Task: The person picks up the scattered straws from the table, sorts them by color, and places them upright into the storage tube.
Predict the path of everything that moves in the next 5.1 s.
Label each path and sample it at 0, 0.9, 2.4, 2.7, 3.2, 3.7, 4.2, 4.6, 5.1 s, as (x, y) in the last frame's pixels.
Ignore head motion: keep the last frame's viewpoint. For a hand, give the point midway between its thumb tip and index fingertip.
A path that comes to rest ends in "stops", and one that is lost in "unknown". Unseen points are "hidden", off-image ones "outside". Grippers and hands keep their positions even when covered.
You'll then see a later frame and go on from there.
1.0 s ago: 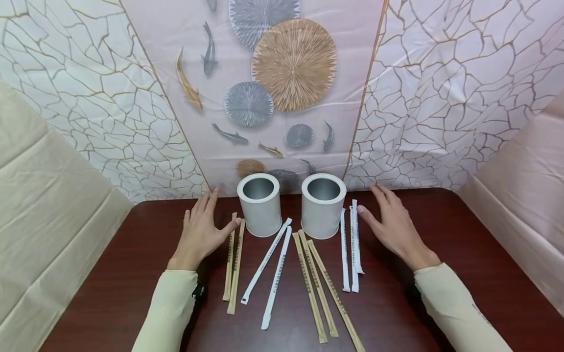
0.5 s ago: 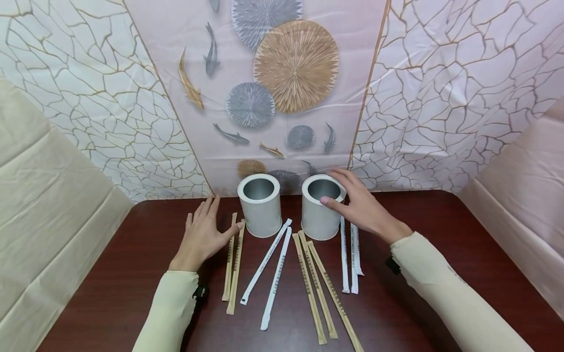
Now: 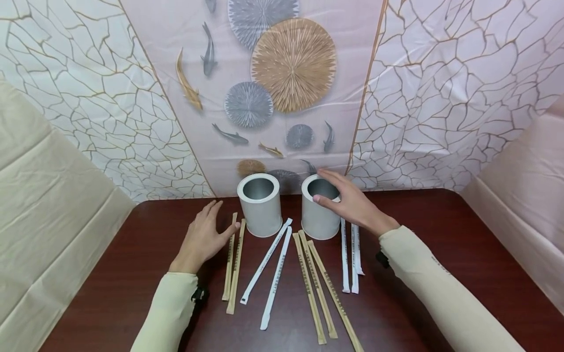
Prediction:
brown paper-wrapped straw: (237, 266) (239, 266) (241, 215) (260, 184) (283, 154) (310, 166) (323, 172) (329, 174) (329, 174)
left hand: (236, 212) (248, 245) (246, 199) (267, 177) (288, 148) (313, 156) (327, 174) (289, 179) (231, 228)

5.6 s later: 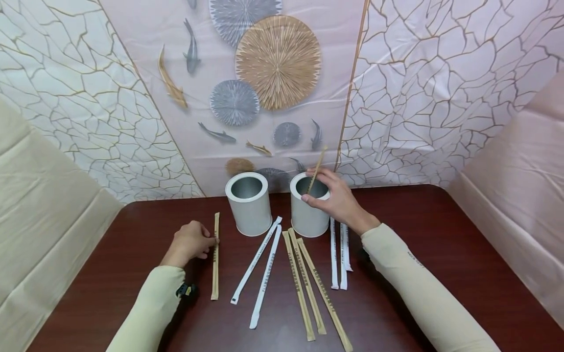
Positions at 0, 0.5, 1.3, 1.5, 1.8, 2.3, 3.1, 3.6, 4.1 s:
brown paper-wrapped straw: (216, 255) (213, 254) (235, 171) (254, 145) (275, 142) (299, 166) (330, 178) stops
left hand: (220, 240) (220, 241) (243, 157) (259, 140) (279, 138) (305, 164) (298, 184) (294, 249) (298, 266)

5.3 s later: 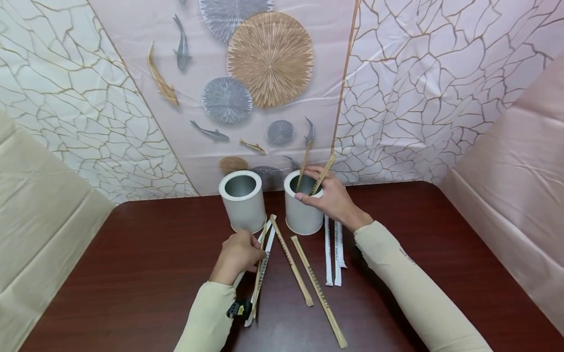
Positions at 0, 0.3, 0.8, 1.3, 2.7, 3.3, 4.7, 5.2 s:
brown paper-wrapped straw: (260, 274) (257, 251) (264, 140) (287, 164) (286, 171) stops
brown paper-wrapped straw: (292, 261) (292, 261) (292, 261) (292, 261) (289, 264) (268, 226) (309, 166) (308, 166)
left hand: (267, 253) (266, 233) (274, 144) (297, 171) (289, 247) (278, 206) (314, 165) (299, 179)

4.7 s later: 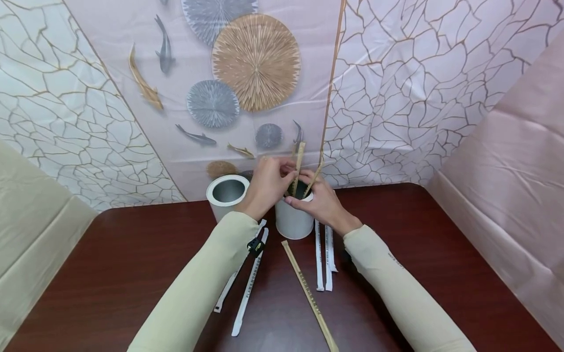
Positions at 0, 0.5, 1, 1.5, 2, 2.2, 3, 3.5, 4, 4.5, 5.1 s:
long brown paper-wrapped straw: (310, 298) (310, 298) (310, 298) (303, 303) (287, 296) (275, 276) (253, 146) (280, 164) (281, 181) (280, 184) (279, 179)
left hand: (303, 168) (288, 182) (294, 254) (298, 266) (287, 262) (275, 239) (250, 135) (285, 157) (290, 174) (289, 174) (231, 173)

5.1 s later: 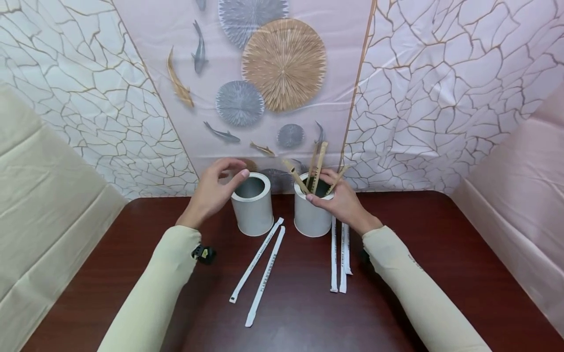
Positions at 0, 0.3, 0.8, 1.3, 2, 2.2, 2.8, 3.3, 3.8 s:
white paper-wrapped straw: (347, 245) (347, 245) (347, 245) (347, 245) (347, 245) (349, 235) (354, 237) (338, 239) (338, 236)
left hand: (253, 170) (262, 181) (264, 185) stops
right hand: (312, 186) (313, 185) (315, 185) (336, 189) (355, 233) (355, 236) (358, 232) (350, 227) (344, 230)

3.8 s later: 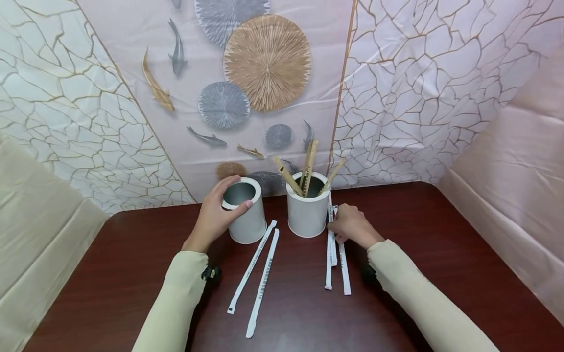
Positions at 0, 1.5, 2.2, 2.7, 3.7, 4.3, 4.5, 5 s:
white paper-wrapped straw: (332, 235) (235, 163) (219, 193) stops
white paper-wrapped straw: (342, 252) (342, 252) (342, 252) (342, 252) (347, 248) (322, 176) (287, 146) (235, 163)
right hand: (337, 228) (241, 162) (249, 190) (330, 220) (349, 236) (325, 167) (291, 143) (239, 165)

